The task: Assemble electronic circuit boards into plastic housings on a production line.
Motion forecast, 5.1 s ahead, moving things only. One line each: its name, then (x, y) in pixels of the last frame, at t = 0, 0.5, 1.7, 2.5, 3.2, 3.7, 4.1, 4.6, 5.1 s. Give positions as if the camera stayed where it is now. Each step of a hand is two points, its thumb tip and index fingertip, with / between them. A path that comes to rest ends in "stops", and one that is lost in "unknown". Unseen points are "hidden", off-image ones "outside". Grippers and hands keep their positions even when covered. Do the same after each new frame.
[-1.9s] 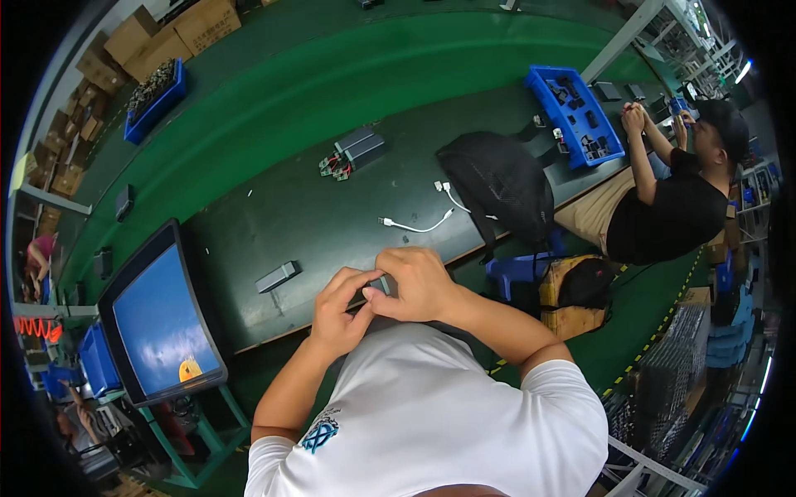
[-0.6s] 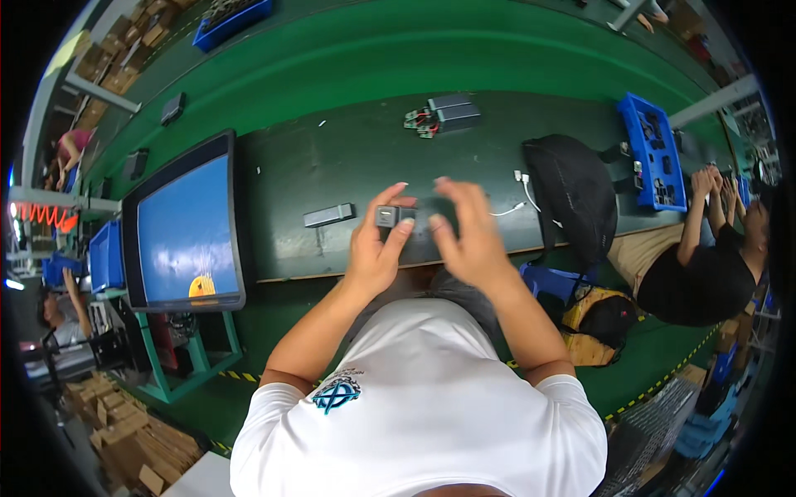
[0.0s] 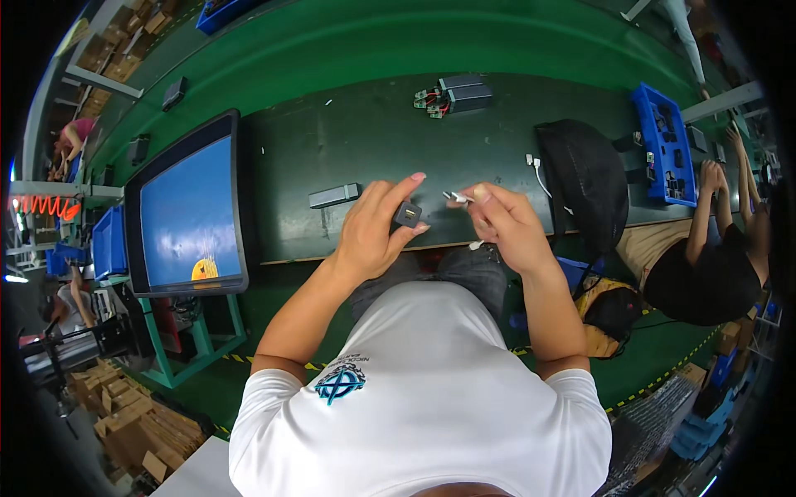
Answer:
gray assembled power bank: (408, 214) (419, 227) (422, 236) (422, 229) (411, 213) (371, 170) (332, 177) (339, 187) (339, 174)
short white USB cable: (473, 211) (457, 225) (458, 228) (459, 220) (492, 187) (483, 189) (479, 193) (485, 187) (479, 176)
left hand: (420, 227)/(420, 176) (429, 241)/(436, 189) (428, 237)/(431, 217) (434, 232)/(432, 213) (428, 225)/(434, 193) (380, 180)/(378, 152) (336, 180)/(335, 159) (347, 188)/(340, 163) (350, 177)/(339, 154)
right hand: (466, 205)/(456, 204) (450, 229)/(448, 220) (437, 229)/(446, 232) (435, 220)/(448, 225) (463, 176)/(474, 178) (445, 187)/(454, 183) (439, 187)/(448, 182) (444, 180)/(452, 177) (448, 167)/(456, 164)

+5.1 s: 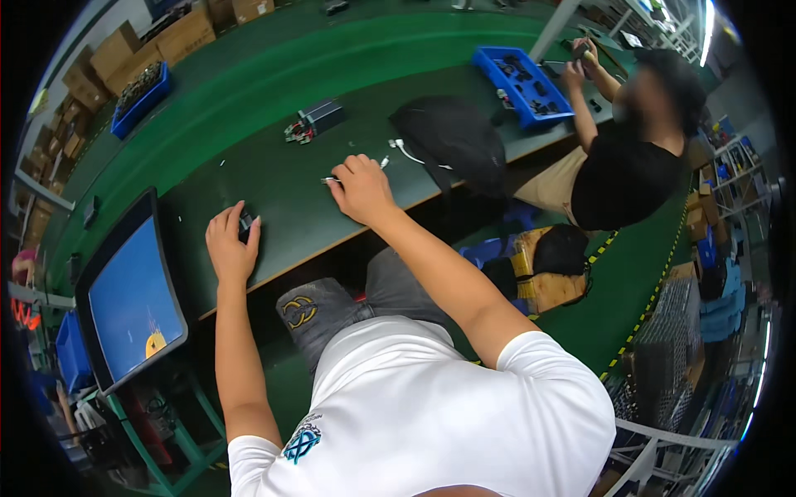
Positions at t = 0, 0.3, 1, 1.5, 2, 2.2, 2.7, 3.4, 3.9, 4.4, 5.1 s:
left hand: (255, 221)/(241, 203) (257, 214)/(243, 196) (255, 232)/(240, 211) (254, 238)/(239, 216) (252, 237)/(238, 215) (250, 237)/(236, 215) (248, 236)/(235, 216) (246, 236)/(234, 215) (247, 237)/(234, 215) (246, 237)/(233, 217) (257, 235)/(240, 212)
right hand: (331, 182)/(336, 176) (336, 178)/(340, 169) (535, 112)/(542, 95) (528, 107)/(532, 107) (516, 107)/(514, 104) (519, 112)/(522, 110) (512, 94)/(526, 106) (512, 95)/(521, 108) (516, 107)/(528, 116) (514, 104)/(529, 117) (528, 100)/(533, 109)

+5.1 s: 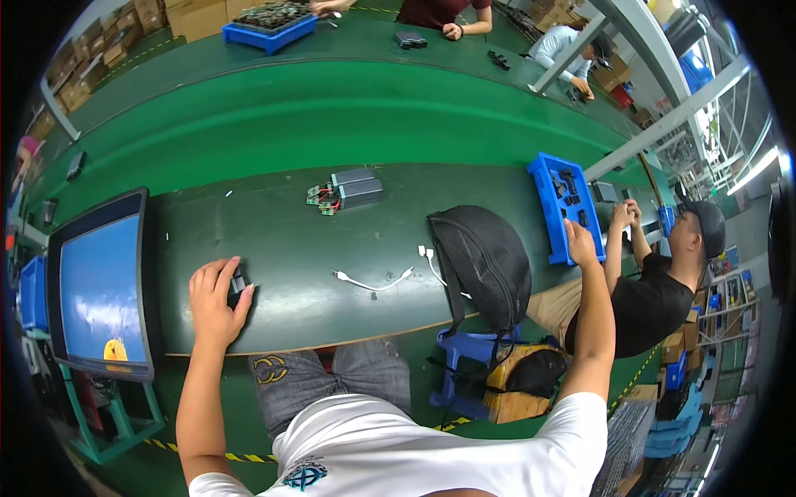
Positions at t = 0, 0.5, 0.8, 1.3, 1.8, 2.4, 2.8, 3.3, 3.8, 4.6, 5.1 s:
right hand: (565, 221)/(566, 229) (563, 222)/(565, 234) (557, 223)/(566, 230) (561, 215)/(565, 229) (592, 208)/(593, 215) (244, 244)/(256, 231) (287, 233)/(292, 208) (573, 220)/(581, 233) (566, 221)/(578, 237) (544, 213)/(563, 226) (547, 215)/(566, 228)

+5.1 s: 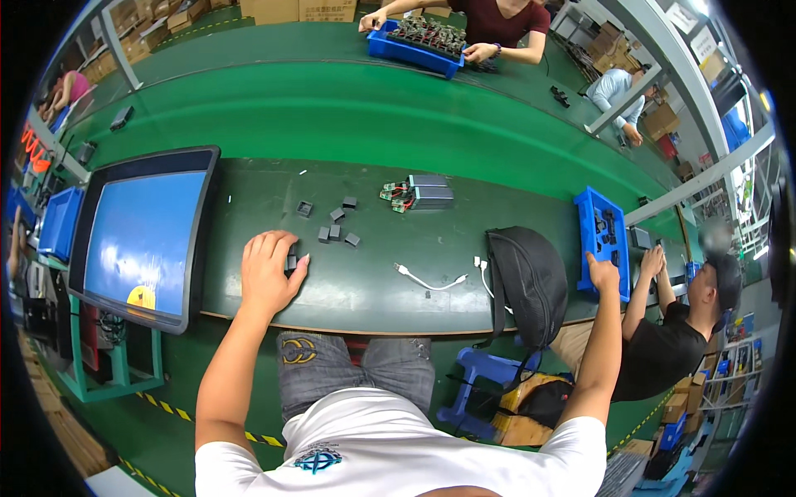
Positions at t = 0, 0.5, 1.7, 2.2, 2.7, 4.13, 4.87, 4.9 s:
gray battery housing with wired circuit board: hidden hidden hidden hidden hidden (416, 195) (392, 284) (391, 284)
left hand: (302, 259)/(293, 240) (306, 261)/(296, 241) (301, 260)/(293, 240) (299, 258)/(289, 237) (301, 253)/(295, 236) (282, 243)/(284, 237) stops
right hand: (584, 250)/(599, 266) (585, 253)/(604, 268) (608, 221)/(608, 238) (285, 234)/(300, 230) (311, 223)/(320, 218) (421, 192)/(428, 176) (375, 294)/(389, 281) (376, 295)/(391, 282)

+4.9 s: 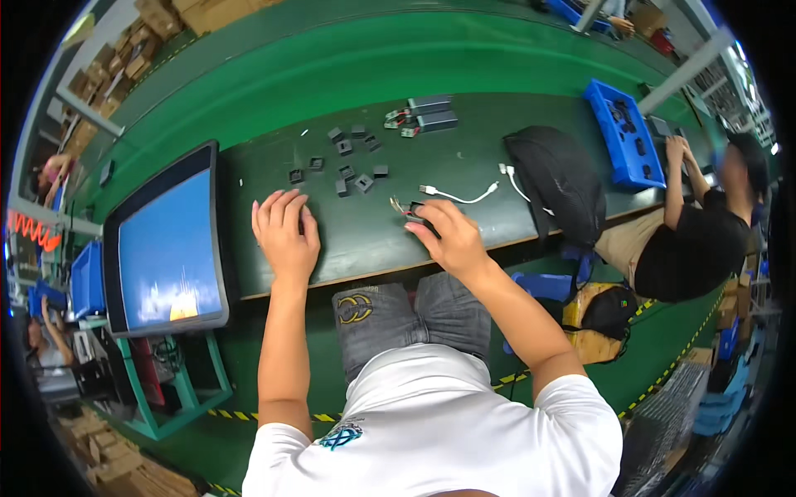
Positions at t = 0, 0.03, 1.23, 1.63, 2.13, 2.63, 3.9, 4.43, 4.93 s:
gray battery housing with wired circuit board: (420, 212) (419, 213) (422, 221) (424, 230) (411, 233) (415, 221) (430, 245) (424, 253) (440, 234)
left hand: (301, 213)/(302, 203) (303, 214)/(304, 202) (421, 237)/(419, 200) (424, 245)/(421, 221) (421, 241)/(413, 224) (416, 245)/(411, 228) (399, 262)/(404, 244) (398, 267)/(396, 234) (360, 198)/(353, 180)
right hand: (406, 228)/(416, 210) (407, 229)/(418, 211) (434, 219)/(433, 207) (430, 224)/(431, 220) (428, 237)/(439, 232) (411, 238)/(410, 208) (423, 262)/(422, 237) (420, 268)/(416, 239) (421, 238)/(427, 215)

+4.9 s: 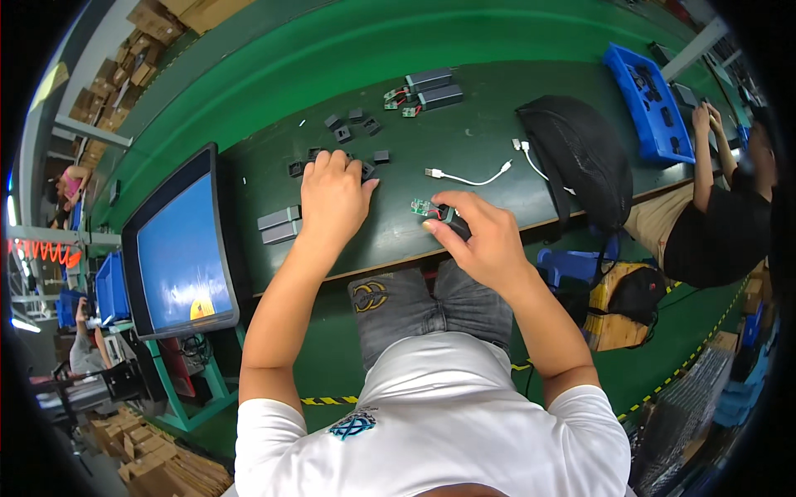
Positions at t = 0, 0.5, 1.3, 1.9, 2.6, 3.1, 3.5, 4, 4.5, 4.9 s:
gray battery housing with wired circuit board: (453, 221) (448, 217) (439, 253) (442, 254) (421, 261) (434, 255) (431, 247) (444, 243) (450, 255) (448, 254)
dark square plastic end cap: (367, 171) (381, 217) (401, 252) (403, 255) (401, 258) (410, 255) (409, 240) (412, 247) (421, 255) (423, 255)
left hand: (370, 182)/(361, 164) (384, 232)/(376, 194) (406, 267)/(406, 234) (409, 270)/(408, 235) (401, 272)/(403, 241) (413, 272)/(414, 238) (411, 249)/(413, 224) (413, 261)/(415, 229) (419, 271)/(425, 240) (424, 274)/(426, 242)
right hand: (432, 226)/(439, 200) (429, 227)/(432, 207) (420, 262)/(421, 240) (422, 264)/(423, 242) (415, 272)/(417, 254) (417, 270)/(417, 241) (420, 264)/(420, 219) (431, 260)/(435, 225) (439, 275)/(445, 242) (451, 264)/(445, 240)

